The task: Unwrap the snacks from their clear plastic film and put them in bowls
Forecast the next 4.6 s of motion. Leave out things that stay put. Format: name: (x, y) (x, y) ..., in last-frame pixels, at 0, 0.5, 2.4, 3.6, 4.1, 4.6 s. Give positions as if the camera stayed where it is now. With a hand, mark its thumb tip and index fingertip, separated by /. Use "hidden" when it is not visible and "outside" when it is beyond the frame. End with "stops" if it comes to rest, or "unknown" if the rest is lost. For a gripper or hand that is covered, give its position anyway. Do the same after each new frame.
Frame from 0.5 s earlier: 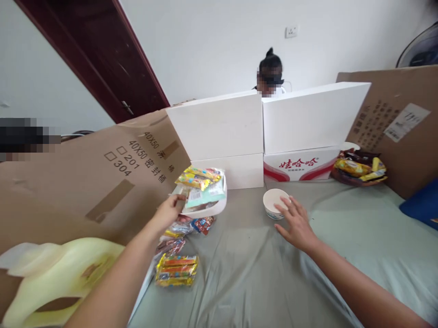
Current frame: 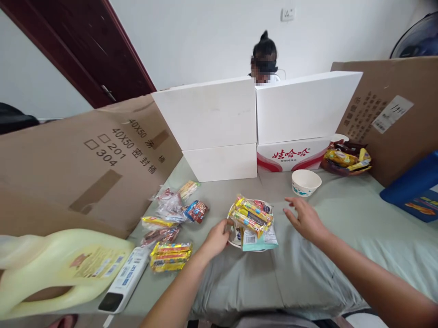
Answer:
white square dish: (248, 230) (249, 227) (235, 183) (266, 194) stops
mint green snack packet: (259, 240) (259, 235) (213, 195) (194, 195) (215, 199) (255, 235)
clear plastic film: hidden hidden hidden hidden (228, 200) (276, 240)
white pen-shaped cutter: hidden (334, 253) hidden hidden (317, 239) (317, 241)
clear plastic film: hidden hidden (223, 188) (232, 192) stops
film-wrapped yellow and white snack bundle: (255, 209) (256, 207) (209, 183) (216, 179) stops
film-wrapped yellow snack bars: (248, 220) (254, 218) hidden (201, 181) stops
left hand: (232, 231)/(233, 226) (254, 212)/(246, 203) (207, 183)/(198, 180) (229, 197)/(230, 180) (201, 205)/(212, 195) (252, 240)/(251, 229)
right hand: (286, 208)/(284, 200) (272, 227)/(264, 226) (238, 181)/(241, 170) (280, 195)/(281, 192) (315, 239)/(311, 231) (323, 248)/(312, 238)

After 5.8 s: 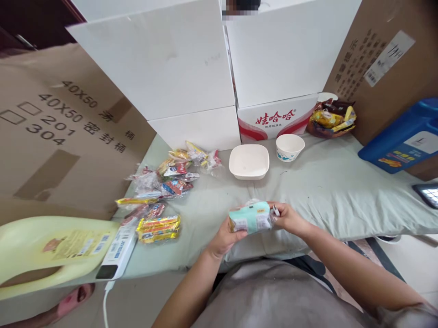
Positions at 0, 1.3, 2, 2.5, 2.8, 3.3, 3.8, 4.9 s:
mint green snack packet: (250, 218) hidden (248, 228) (250, 229) (250, 229) (246, 219) (240, 219) (254, 161)
small yellow snack packet: hidden (247, 215) (240, 218) (243, 216) (237, 216) (233, 211) (230, 211) (237, 157)
clear plastic film: (251, 214) (247, 216) (234, 223) (242, 221) (238, 217) (240, 222) (241, 222) (242, 227)
white pen-shaped cutter: (276, 211) hidden (313, 202) stops
left hand: (247, 235)/(248, 208) (252, 228)/(254, 225) (198, 228)/(194, 226) (235, 232)/(239, 221) (238, 238)/(244, 239) (230, 231)/(228, 217) (226, 220)/(227, 206) (221, 214)/(215, 205)
right hand: (264, 220)/(260, 214) (254, 215)/(254, 213) (277, 217)/(269, 209) (268, 186)/(266, 183) (248, 218)/(241, 214) (256, 216)/(246, 210) (247, 218)/(228, 204) (253, 223)/(250, 199)

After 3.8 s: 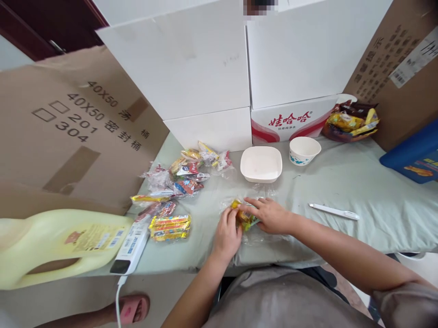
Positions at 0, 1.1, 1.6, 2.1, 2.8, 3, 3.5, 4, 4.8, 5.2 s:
mint green snack packet: (250, 222) (266, 164) stops
small yellow snack packet: (241, 213) (249, 158) stops
clear plastic film: (252, 226) (252, 230) (258, 220) (257, 223) (252, 214) (258, 213) (260, 216) (263, 223) (264, 215) (260, 212)
left hand: (237, 223)/(238, 209) (231, 216)/(225, 206) (228, 226)/(230, 212) (228, 249)/(229, 254) (219, 213)/(217, 206) (251, 222)/(253, 212) (253, 231)/(252, 208) (228, 243)/(236, 239) (231, 210)/(230, 205) (228, 209)/(227, 207)
right hand: (258, 222)/(239, 206) (264, 227)/(261, 202) (300, 220)/(292, 199) (294, 228)/(286, 219) (283, 197)/(279, 189) (280, 198)/(277, 190) (278, 247)/(272, 213) (300, 248)/(294, 243) (295, 209)/(296, 208) (289, 202)/(291, 200)

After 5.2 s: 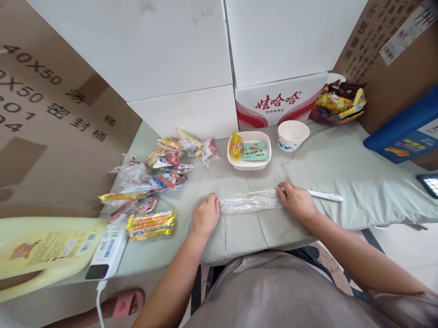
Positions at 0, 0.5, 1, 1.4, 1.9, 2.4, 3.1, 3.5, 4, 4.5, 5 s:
clear plastic film: (249, 201) (246, 199) (249, 197) (248, 208) (253, 209) (247, 202) (248, 201) (252, 209) (250, 206) (247, 206) (245, 205)
left hand: (216, 201)/(215, 199) (214, 199)/(211, 197) (254, 219)/(249, 196) (229, 213)/(226, 201) (258, 244)/(271, 237) (248, 226)/(242, 205) (236, 201)/(238, 201) (243, 207)/(250, 204) (245, 210)/(250, 194) (243, 205)/(245, 201) (238, 205)/(242, 197)
right hand: (278, 189)/(279, 187) (275, 186)/(278, 186) (254, 215)/(254, 191) (278, 235)/(277, 209) (292, 241)/(283, 247) (235, 188)/(230, 186) (244, 180)/(242, 179) (257, 236)/(250, 230) (251, 219)/(247, 219) (247, 197)/(249, 197) (252, 212)/(247, 211)

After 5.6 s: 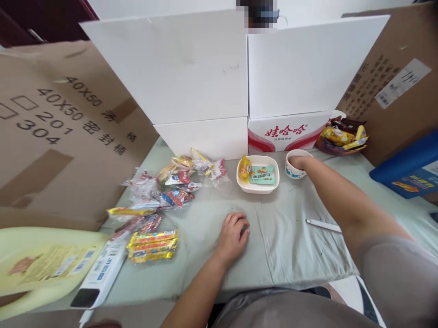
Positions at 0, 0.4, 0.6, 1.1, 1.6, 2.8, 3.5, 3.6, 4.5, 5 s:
white pen-shaped cutter: (324, 225) (324, 225) (329, 226) (339, 229) (305, 219) (332, 225) stops
red and white snack packet: (218, 170) (218, 170) (218, 169) (221, 171) (245, 225) (261, 230) (264, 231) (264, 231) (243, 170) (259, 167)
clear plastic film: (218, 174) (218, 174) (219, 171) (221, 172) (245, 228) (251, 231) (265, 234) (265, 234) (257, 235) (259, 239)
left hand: (246, 229)/(249, 225) (228, 202)/(221, 181) (226, 190)/(226, 177) (218, 173)/(223, 171) (246, 224)/(242, 216) (211, 233)/(207, 233) (252, 306)/(259, 294) (259, 291)/(266, 284) (246, 175)/(241, 169) (265, 222)/(267, 212)
right hand: (289, 170)/(289, 169) (298, 169)/(295, 168) (301, 210)/(297, 209) (310, 232)/(303, 229) (313, 224)/(304, 217) (271, 249)/(263, 242) (291, 241)/(286, 231) (290, 239)/(286, 229) (277, 215)/(270, 213) (274, 216)/(271, 201)

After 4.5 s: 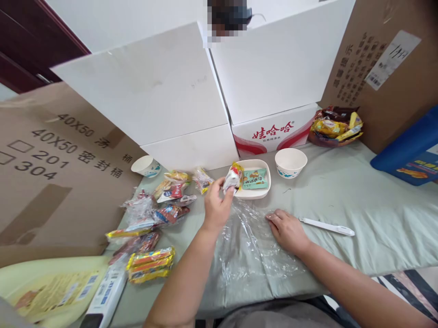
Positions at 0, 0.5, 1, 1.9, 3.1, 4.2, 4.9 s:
red and white snack packet: (233, 178) (250, 172) stops
clear plastic film: (255, 244) (256, 248) (263, 251) (257, 253) (252, 234) (255, 239) (251, 229)
left hand: (231, 185)/(227, 178) (260, 230)/(263, 218) (231, 282)/(233, 268) (222, 279)/(228, 276) (217, 238)/(217, 229) (215, 269)/(222, 268) (222, 229)/(219, 218)
right hand: (272, 221)/(266, 219) (269, 222)/(265, 206) (287, 234)/(280, 220) (311, 286)/(293, 267) (282, 215)/(281, 204) (304, 253)/(299, 253) (273, 226)/(272, 210)

